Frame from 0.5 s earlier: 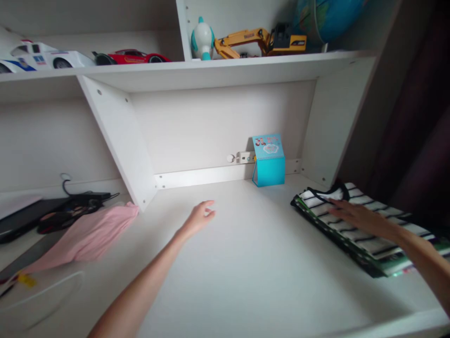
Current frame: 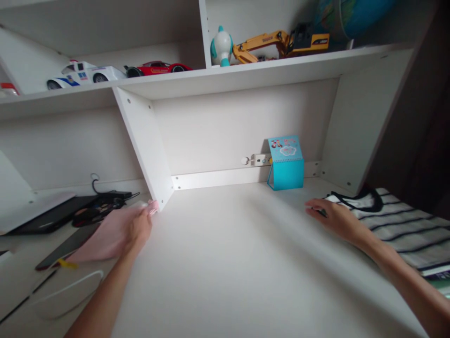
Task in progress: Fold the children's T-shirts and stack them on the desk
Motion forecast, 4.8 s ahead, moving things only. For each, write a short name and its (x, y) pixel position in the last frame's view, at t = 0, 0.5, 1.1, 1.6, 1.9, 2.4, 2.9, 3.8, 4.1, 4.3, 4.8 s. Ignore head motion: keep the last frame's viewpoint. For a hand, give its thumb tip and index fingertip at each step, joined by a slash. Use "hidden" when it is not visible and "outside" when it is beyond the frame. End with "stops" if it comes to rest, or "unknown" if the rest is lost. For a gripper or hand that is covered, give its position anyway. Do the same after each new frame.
pink T-shirt with black lettering: (112, 235) (231, 254) (245, 257) (250, 235) (241, 158) (254, 266) (255, 262) (244, 255) (243, 251) stops
left hand: (150, 216)/(150, 218) (231, 229)/(239, 224) (240, 264)/(235, 282) (204, 206)/(199, 212) (180, 160)/(190, 154) unknown
right hand: (307, 209)/(305, 208) (261, 231)/(257, 231) (285, 250)/(279, 258) unknown

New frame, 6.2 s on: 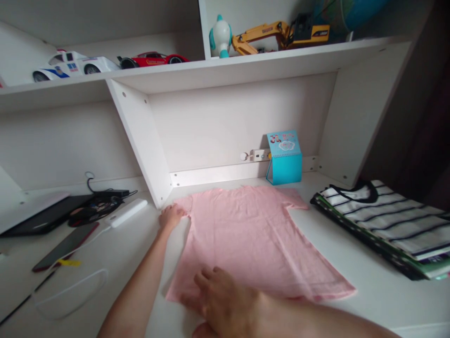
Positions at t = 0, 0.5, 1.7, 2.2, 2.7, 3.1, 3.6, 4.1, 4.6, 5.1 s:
pink T-shirt with black lettering: (246, 240) (249, 244) (254, 244) (263, 242) (262, 244) (260, 242) (258, 247) (259, 247) (249, 253) (247, 249)
left hand: (183, 210)/(178, 208) (182, 211)/(180, 204) (180, 200)/(179, 201) (223, 178)/(219, 171) (234, 183)/(231, 181) (233, 209)/(231, 198) (231, 211)/(227, 201) (228, 209)/(224, 196) (216, 199)/(215, 193) (221, 202)/(221, 197)
right hand: outside/(185, 303) (172, 332)/(170, 299) (200, 285)/(190, 283) (241, 281)/(235, 285) (256, 290)/(246, 291) (245, 243)/(240, 239) (263, 204)/(264, 196) (285, 187)/(289, 185) (219, 203)/(217, 195) (289, 278)/(289, 274)

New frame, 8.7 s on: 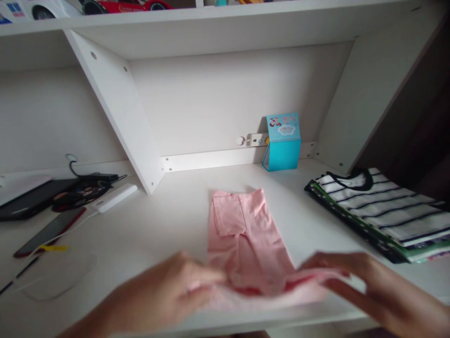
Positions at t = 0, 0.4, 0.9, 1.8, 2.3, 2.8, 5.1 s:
pink T-shirt with black lettering: (247, 252) (242, 218) (242, 215) (249, 165) (248, 228) (254, 230) (389, 200)
left hand: (216, 283)/(216, 296) (220, 191)/(221, 186) (219, 190)/(221, 187) (216, 160)/(216, 147) (263, 250)/(268, 229) (240, 227)/(239, 209) (293, 230)/(292, 215)
right hand: (315, 277)/(305, 273) (257, 189)/(260, 191) (261, 188)/(262, 191) (291, 167)/(294, 161) (266, 210)/(254, 203) (268, 238)/(261, 223) unknown

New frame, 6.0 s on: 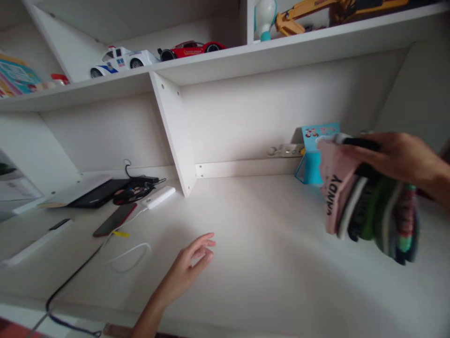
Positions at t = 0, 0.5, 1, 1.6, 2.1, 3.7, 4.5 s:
pink T-shirt with black lettering: (286, 226) (123, 227) (117, 225) (124, 224) stops
dark gray T-shirt with orange print: hidden (205, 201) (209, 210) (212, 212) (288, 144) (439, 202) (360, 116)
left hand: (211, 253)/(214, 237) (165, 230)/(142, 220) (152, 221)/(132, 212) (200, 223)/(203, 204) (206, 219)/(201, 211) (313, 136)/(296, 134) (259, 105)/(255, 94)

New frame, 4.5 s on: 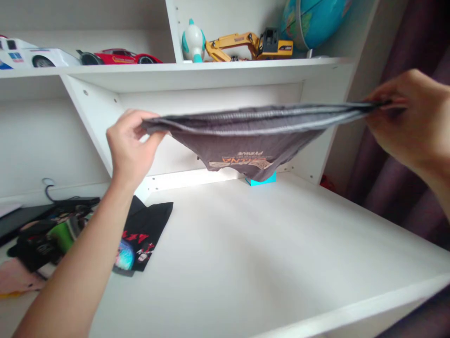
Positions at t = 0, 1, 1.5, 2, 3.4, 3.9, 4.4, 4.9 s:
dark gray T-shirt with orange print: (250, 139) (256, 256) (252, 254) (256, 253) (254, 246) (253, 247) (251, 247) (253, 243)
left hand: (167, 128)/(164, 118) (248, 222)/(246, 211) (226, 209)/(219, 200) unknown
right hand: (366, 105)/(363, 93) (259, 209)/(262, 199) (259, 208)/(262, 199) (264, 196)/(269, 190) (314, 260)/(306, 240) (314, 263)/(307, 240) (315, 261)/(305, 241) outside/(184, 301)

